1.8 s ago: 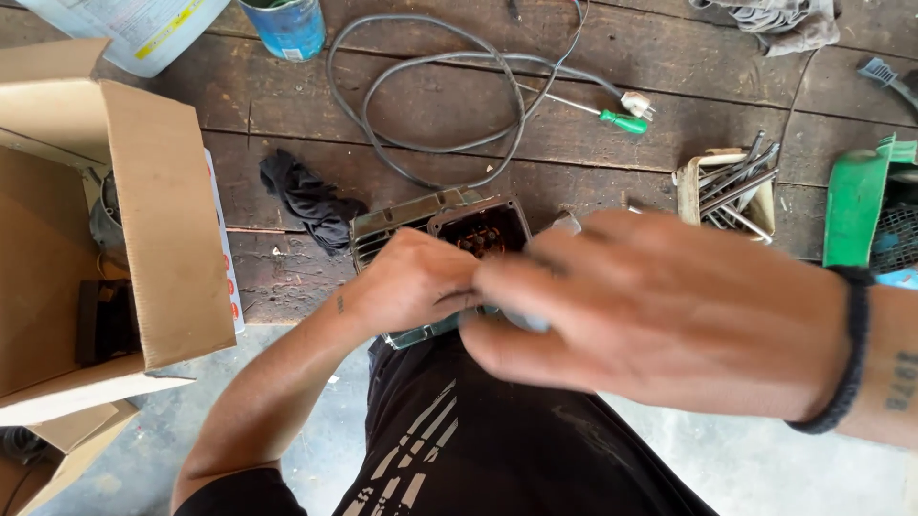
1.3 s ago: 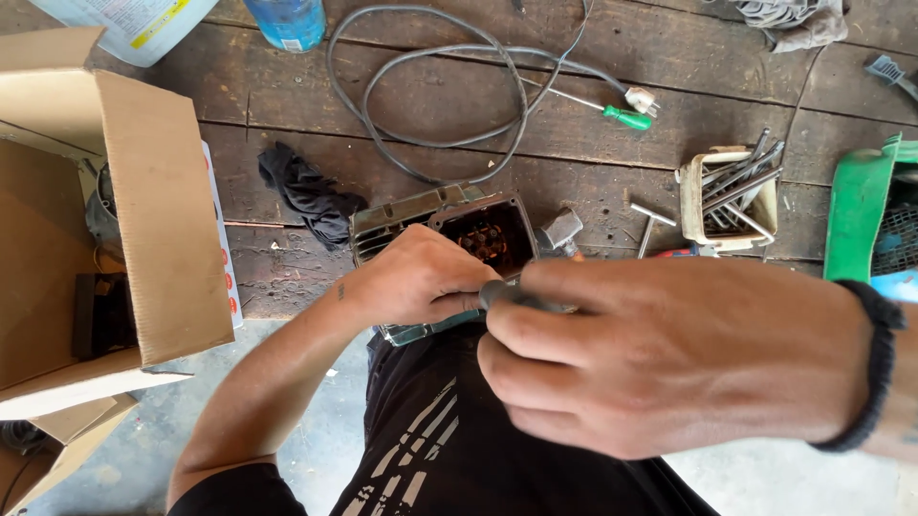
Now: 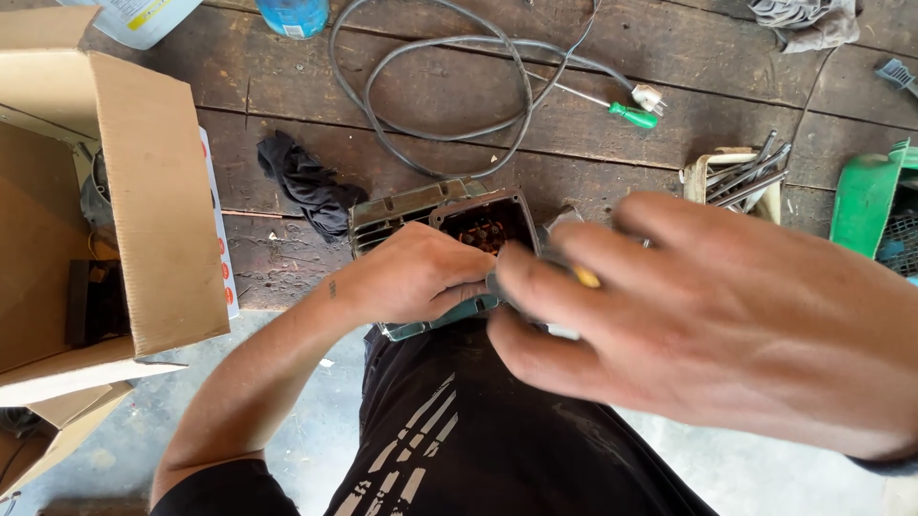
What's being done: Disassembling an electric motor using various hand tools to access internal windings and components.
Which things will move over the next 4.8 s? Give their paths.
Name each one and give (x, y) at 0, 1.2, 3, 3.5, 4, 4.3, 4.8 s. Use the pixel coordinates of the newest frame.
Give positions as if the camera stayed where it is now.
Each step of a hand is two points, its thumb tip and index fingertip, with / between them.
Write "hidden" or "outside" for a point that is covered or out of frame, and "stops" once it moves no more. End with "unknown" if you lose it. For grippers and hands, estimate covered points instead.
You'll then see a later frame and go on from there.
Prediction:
gray-handled screwdriver: (524, 294) (687, 275) (851, 406) (879, 370) (797, 324) (638, 234) (516, 181)
square terminal box casing: (488, 236) (496, 238) outside outside hidden hidden hidden
left hand: (488, 285)/(467, 288) (491, 298)/(476, 198) unknown
right hand: (602, 303)/(520, 305) (773, 276)/(796, 300) outside outside unknown

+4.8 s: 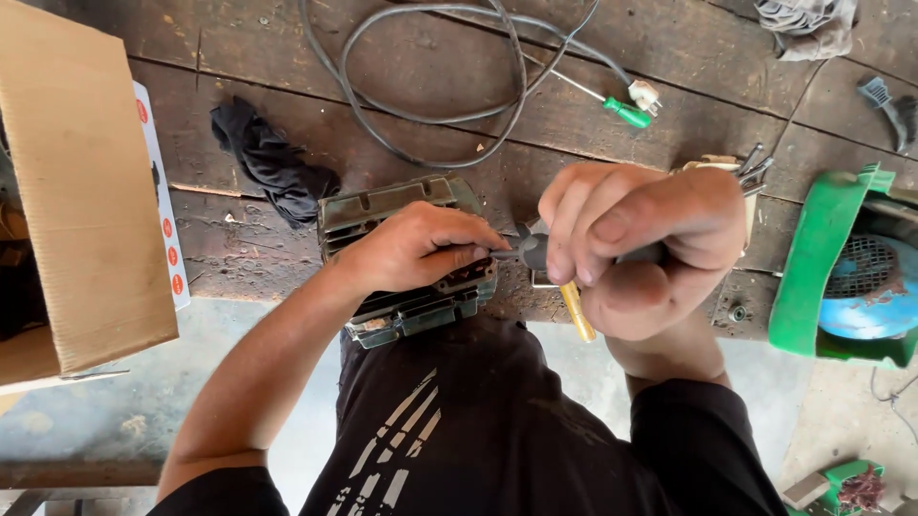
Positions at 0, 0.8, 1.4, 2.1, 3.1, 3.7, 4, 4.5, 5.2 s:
gray-handled screwdriver: (542, 254) (525, 281) (539, 282) (548, 282) (563, 360) (563, 281) (561, 288) (559, 297) (555, 310)
left hand: (487, 254)/(507, 248) (496, 280)/(506, 268) (494, 272)/(497, 262) (493, 257)/(502, 249) (509, 278)/(501, 268) (500, 254)/(456, 235) (488, 255)/(476, 253) (520, 256)/(502, 237) (508, 249)/(495, 242)
right hand: (616, 294)/(596, 244) (625, 432)/(597, 407) (568, 341)/(570, 342) (522, 316)/(581, 230) (534, 348)/(510, 277) (507, 329)/(592, 260) (575, 346)/(583, 322) (570, 278)/(579, 266) (593, 307)/(566, 277)

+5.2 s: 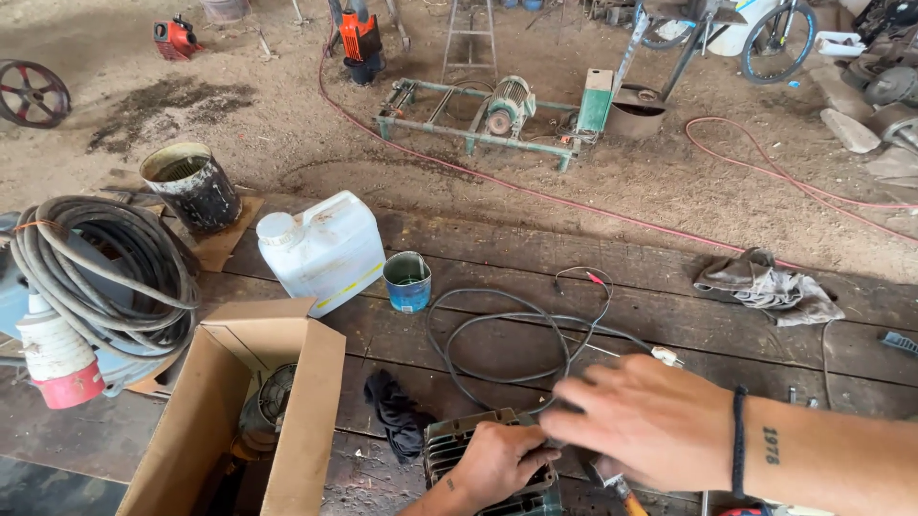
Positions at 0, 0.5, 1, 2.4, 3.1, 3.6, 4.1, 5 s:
green finned motor housing: (485, 466) (485, 466) (485, 466) (476, 469) (458, 487) stops
gray-handled screwdriver: (562, 437) (569, 434) (588, 439) (570, 397) stops
black and orange terminal block: hidden hidden (528, 463) (530, 480) (502, 497) (494, 495) (488, 494) (531, 485)
red and blue pliers: (746, 510) (746, 510) (746, 510) (746, 510) (753, 510) outside (749, 488) (569, 405)
left hand: (556, 450)/(547, 447) (562, 453)/(540, 446) (539, 472)/(530, 432) (547, 497)/(543, 463) outside/(514, 465) unknown
right hand: (600, 455)/(574, 429) (582, 479)/(568, 407) (606, 459)/(626, 457) (530, 515)/(545, 456) (732, 505)/outside outside outside (563, 418)/(541, 403)

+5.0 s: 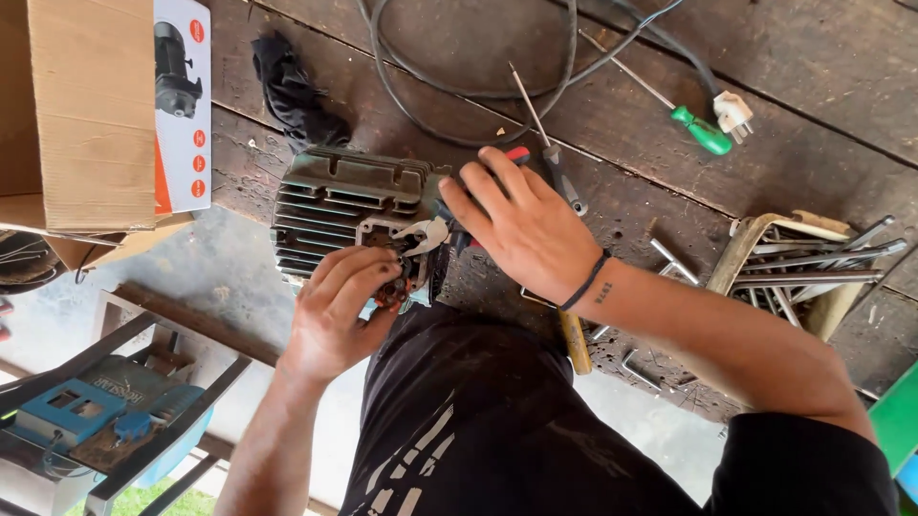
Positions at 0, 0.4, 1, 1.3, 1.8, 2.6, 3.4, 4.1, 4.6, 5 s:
black and orange terminal block: (390, 284) (392, 293) (380, 288) (381, 274) (385, 261) (384, 244) (371, 252) (368, 254) (379, 241) (378, 250)
red and blue pliers: (452, 222) (434, 230) (434, 239) (438, 236) (446, 248) (463, 258) (439, 239) (445, 222) (437, 224) (456, 229)
left hand: (397, 291)/(397, 269) (396, 297)/(401, 296) (384, 310)/(391, 261) (394, 268)/(388, 247) (395, 259)/(409, 234) (403, 256)/(411, 222) (393, 251)/(400, 223) (389, 253)/(396, 221) (384, 245)/(384, 242) (383, 249)/(388, 249)
right hand: (472, 212)/(445, 183) (455, 196)/(454, 192) (458, 207)/(458, 201) (468, 214)/(457, 189) (482, 242)/(471, 190) (488, 287)/(497, 221) (482, 239)/(464, 202) (486, 213)/(481, 195) (476, 205)/(461, 168) (486, 212)/(471, 180)

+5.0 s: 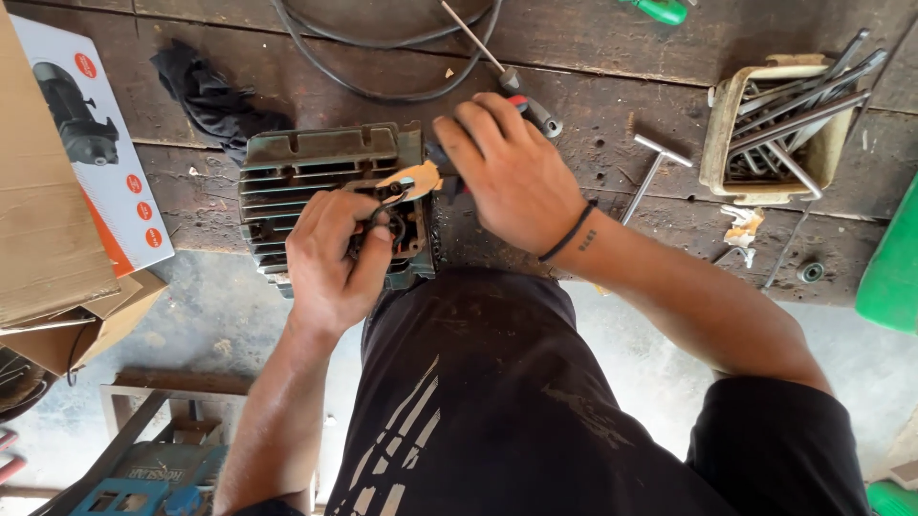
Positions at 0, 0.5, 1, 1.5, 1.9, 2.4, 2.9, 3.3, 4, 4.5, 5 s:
black and orange terminal block: (370, 229) (367, 238) (354, 207) hidden hidden hidden hidden (374, 235) (314, 238) (263, 240) (431, 273)
red and blue pliers: (448, 172) (436, 176) (429, 175) (443, 91) (477, 137) (445, 183) (458, 171) (458, 178) (442, 188) (595, 100) (611, 182)
left hand: (375, 227)/(380, 225) (375, 240)/(369, 229) (364, 211)/(384, 217) (385, 207)/(400, 203) (386, 198)/(392, 209) (396, 216)/(392, 194) (378, 218)/(382, 215) (378, 221)/(374, 211) (379, 230)/(379, 216) (318, 264)/(278, 213) (444, 307)/(461, 223)
right hand: (469, 154)/(442, 124) (433, 142)/(414, 123) (405, 152)/(416, 141) (396, 155)/(414, 149) (410, 168)/(419, 166) (466, 165)/(430, 145) (473, 133)/(473, 136) (460, 159)/(434, 131) (450, 178)/(421, 154) (558, 132)/(583, 122) (592, 206)/(634, 182)

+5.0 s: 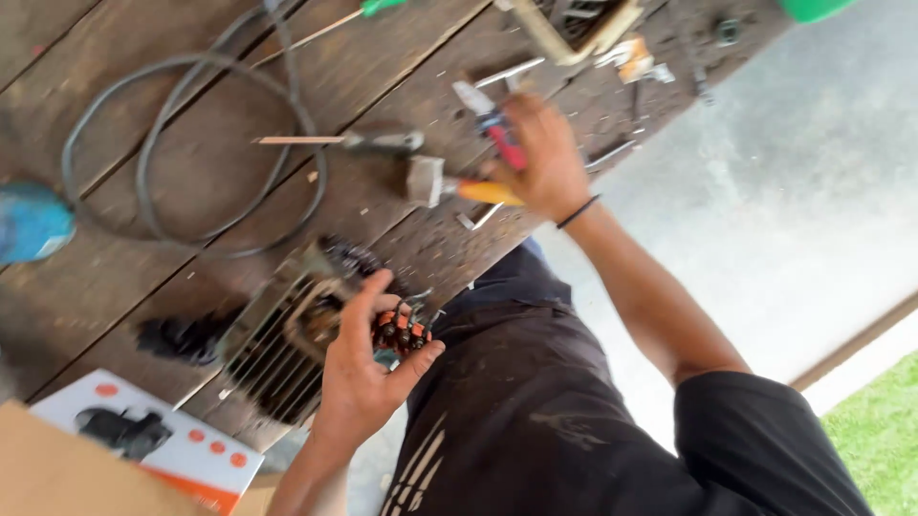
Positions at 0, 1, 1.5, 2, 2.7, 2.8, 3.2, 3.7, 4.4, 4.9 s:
green finned motor housing: (304, 333) (304, 333) (304, 333) (352, 273) (406, 272) (391, 276) (322, 298) (307, 317) (321, 315) (322, 338)
black and orange terminal block: (402, 331) outside hidden hidden hidden hidden hidden hidden hidden hidden
yellow-handled hammer: (473, 188) (473, 188) (473, 188) (473, 188) (473, 188) (473, 188) (473, 188) (473, 188) (473, 188) (493, 200)
left hand: (435, 344)/(388, 278) (554, 232)/(537, 194) (290, 406)/(249, 414) (337, 338)/(343, 338) (355, 287)/(361, 260) (306, 315)/(283, 277) (286, 322)/(243, 273) (260, 330)/(235, 294) (247, 373)/(231, 344) (377, 369)/(308, 371)
right hand: (482, 168)/(495, 121) outside (449, 246)/(423, 232) (401, 230)/(404, 218) (438, 249)/(446, 219) (436, 257)/(441, 225) (378, 361)/(366, 320) (342, 395)/(338, 353) (419, 338)/(399, 328) (544, 247)/(530, 226)

